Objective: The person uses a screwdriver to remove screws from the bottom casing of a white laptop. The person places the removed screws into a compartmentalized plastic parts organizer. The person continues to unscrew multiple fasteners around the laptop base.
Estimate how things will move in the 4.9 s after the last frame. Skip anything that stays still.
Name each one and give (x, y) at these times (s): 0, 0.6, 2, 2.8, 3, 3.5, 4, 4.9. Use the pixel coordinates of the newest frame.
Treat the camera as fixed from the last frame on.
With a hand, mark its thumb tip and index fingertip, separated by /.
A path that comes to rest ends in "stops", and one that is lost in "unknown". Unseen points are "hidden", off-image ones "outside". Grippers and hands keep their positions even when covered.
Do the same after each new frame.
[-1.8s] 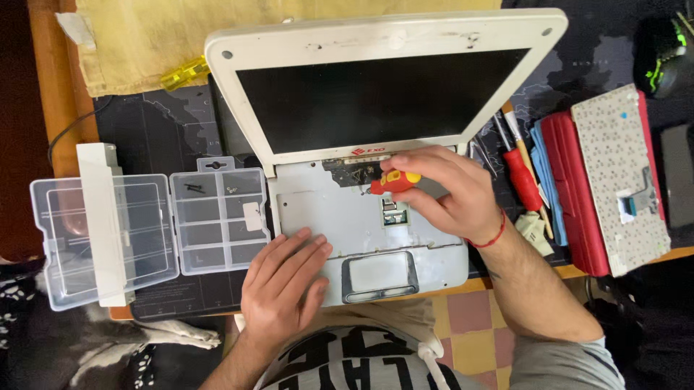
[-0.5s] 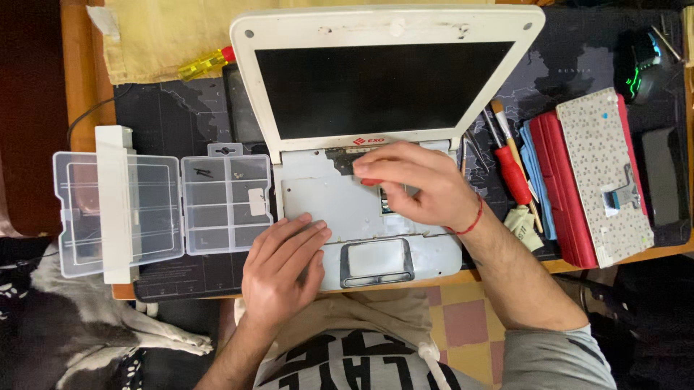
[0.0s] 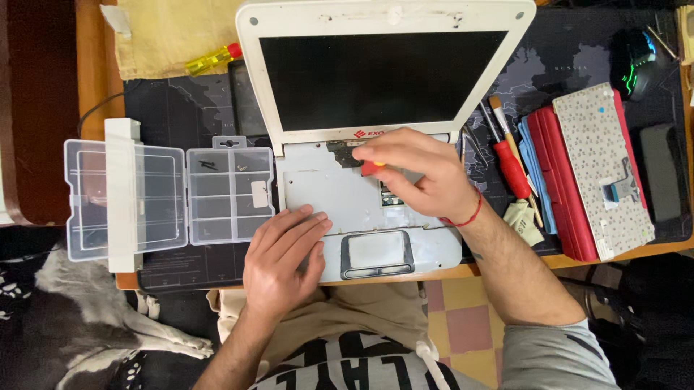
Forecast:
red and yellow screwdriver: (374, 168) (371, 167) (373, 161) (373, 153) (379, 153) (375, 162) (374, 158) (380, 158)
right hand: (373, 172)/(358, 156) (368, 170)/(359, 159) (385, 155)/(372, 152) (380, 159)/(372, 151) (374, 175)/(368, 165) (368, 170)/(376, 156) (374, 164)/(370, 154) (396, 151)/(373, 149)

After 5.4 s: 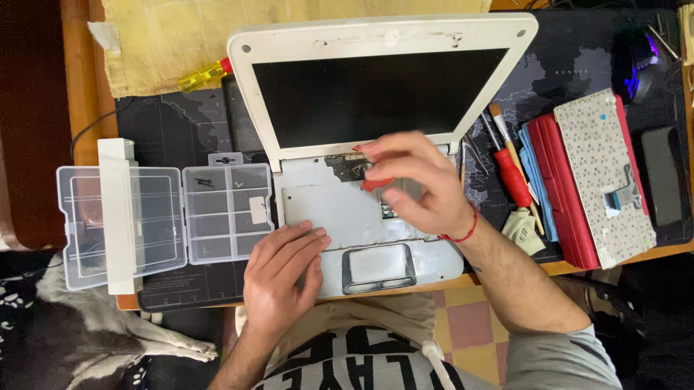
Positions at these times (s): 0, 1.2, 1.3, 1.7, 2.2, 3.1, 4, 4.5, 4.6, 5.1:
red and yellow screwdriver: (377, 183) (374, 179) (372, 182) (373, 176) (378, 169) (378, 168) (398, 155) (395, 162) (395, 162) (400, 170)
tiny metal screw: hidden hidden hidden hidden (363, 187) (363, 187) (351, 199) (347, 207) (348, 208) hidden
left hand: (315, 254)/(329, 241) (315, 252)/(329, 242) (316, 254)/(328, 242) (316, 252)/(330, 242) (315, 254)/(329, 241) (316, 254)/(329, 241) (328, 236)/(333, 218) (345, 211)/(345, 202) (342, 211)/(345, 209) (242, 211)/(242, 206)
right hand: (387, 192)/(370, 175) (394, 176)/(365, 169) (375, 193)/(367, 170) (383, 187)/(368, 168) (371, 177)/(374, 155) (370, 178)/(372, 153) (399, 163)/(421, 121) (396, 170)/(417, 128) (396, 170)/(417, 128) (403, 179)/(424, 142)

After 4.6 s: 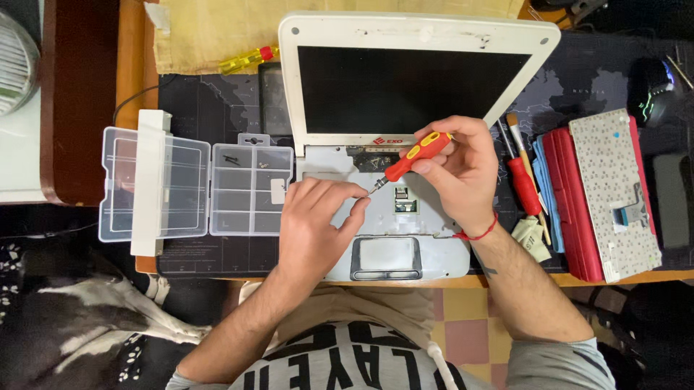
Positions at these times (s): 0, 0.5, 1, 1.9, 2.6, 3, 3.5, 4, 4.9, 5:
red and yellow screwdriver: (415, 156) (420, 163) (418, 169) (475, 183) (514, 171) (500, 163) (484, 169) (480, 172) (486, 172) (486, 171)
left hand: (360, 198)/(364, 195) (268, 187)/(268, 183) (255, 185)/(255, 181) (350, 232)/(357, 224) (336, 239)/(344, 218) (330, 234)/(348, 227) stops
right hand: (415, 163)/(439, 126) (422, 172)/(445, 138) (420, 183)/(443, 151) (472, 194)/(492, 148) (514, 180)/(531, 151) (494, 171)/(516, 146) (477, 177)/(491, 153) (486, 175)/(482, 158) (471, 188)/(485, 167) (478, 178)/(489, 162)

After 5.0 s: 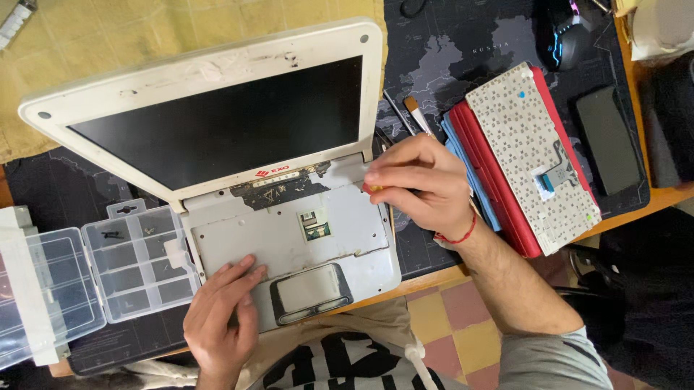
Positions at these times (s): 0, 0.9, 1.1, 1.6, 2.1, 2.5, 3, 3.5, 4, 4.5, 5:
red and yellow screwdriver: (372, 186) (368, 186) (377, 172) (372, 188) (377, 179) (374, 187) (373, 182) (377, 183) (374, 186) (374, 188) (377, 193)
right hand: (368, 195)/(370, 177) (369, 191)/(365, 174) (395, 188)/(362, 185) (374, 210)/(368, 188) (367, 190)/(365, 177) (365, 198)/(371, 181) (370, 180)/(366, 164) (384, 187)/(362, 170) (386, 180)/(364, 171) (383, 181)/(361, 178) (367, 201)/(367, 189)

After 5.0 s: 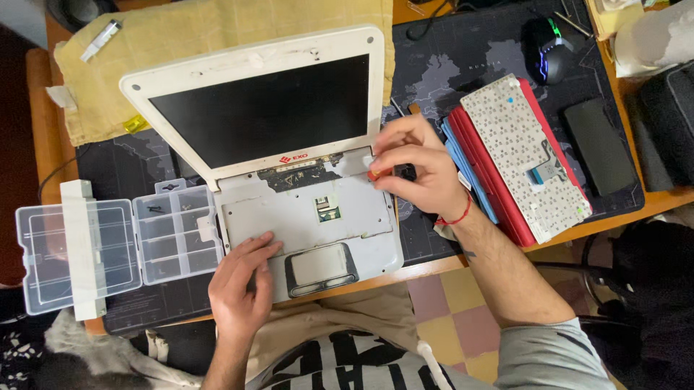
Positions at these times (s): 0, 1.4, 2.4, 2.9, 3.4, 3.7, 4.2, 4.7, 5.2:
red and yellow screwdriver: (380, 172) (380, 158) (385, 154) (385, 154) (385, 154) (385, 152) (382, 151) (315, 170) (268, 183)
tiny metal screw: hidden (370, 173) (369, 172) (369, 173) (368, 173) (367, 173) (348, 185) (280, 223) (240, 238)
left hand: (258, 259)/(277, 250) (255, 260)/(274, 251) (257, 260)/(275, 251) (258, 260)/(275, 250) (256, 260)/(274, 252) (256, 261)/(274, 251) (265, 259)/(278, 248) (283, 237)/(267, 213) (246, 238)/(237, 234)
right hand: (371, 180)/(371, 168) (381, 161)/(376, 142) (389, 153)/(386, 139) (388, 152)/(384, 139) (385, 154)/(382, 139) (387, 153)/(383, 138) (393, 150)/(396, 126) (326, 161)/(329, 129) (277, 175)/(281, 140)

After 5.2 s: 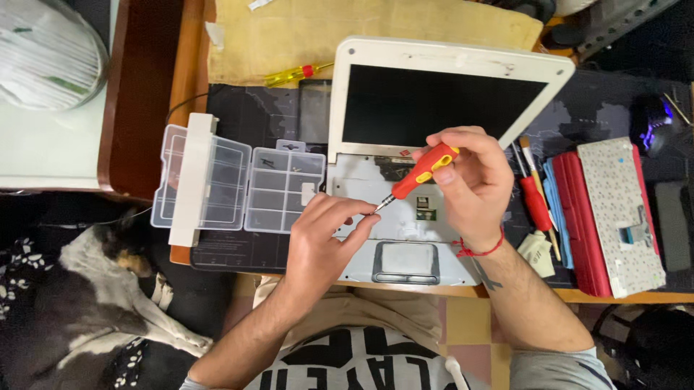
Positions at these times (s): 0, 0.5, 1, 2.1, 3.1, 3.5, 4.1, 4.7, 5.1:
red and yellow screwdriver: (421, 172) (411, 179) (422, 182) (530, 224) (508, 224) (505, 225) (504, 231) (512, 221) (512, 218)
left hand: (375, 215)/(377, 209) (293, 189)/(295, 181) (290, 186)/(292, 176) (414, 262)/(427, 265) (418, 243)/(423, 237) stops
right hand: (440, 167)/(446, 138) (428, 183)/(432, 158) (435, 188)/(446, 167) (539, 238)/(562, 207) (504, 231)/(514, 210) (510, 237)/(509, 216) (500, 239)/(494, 225) (520, 228)/(498, 231) (516, 228)/(498, 224)

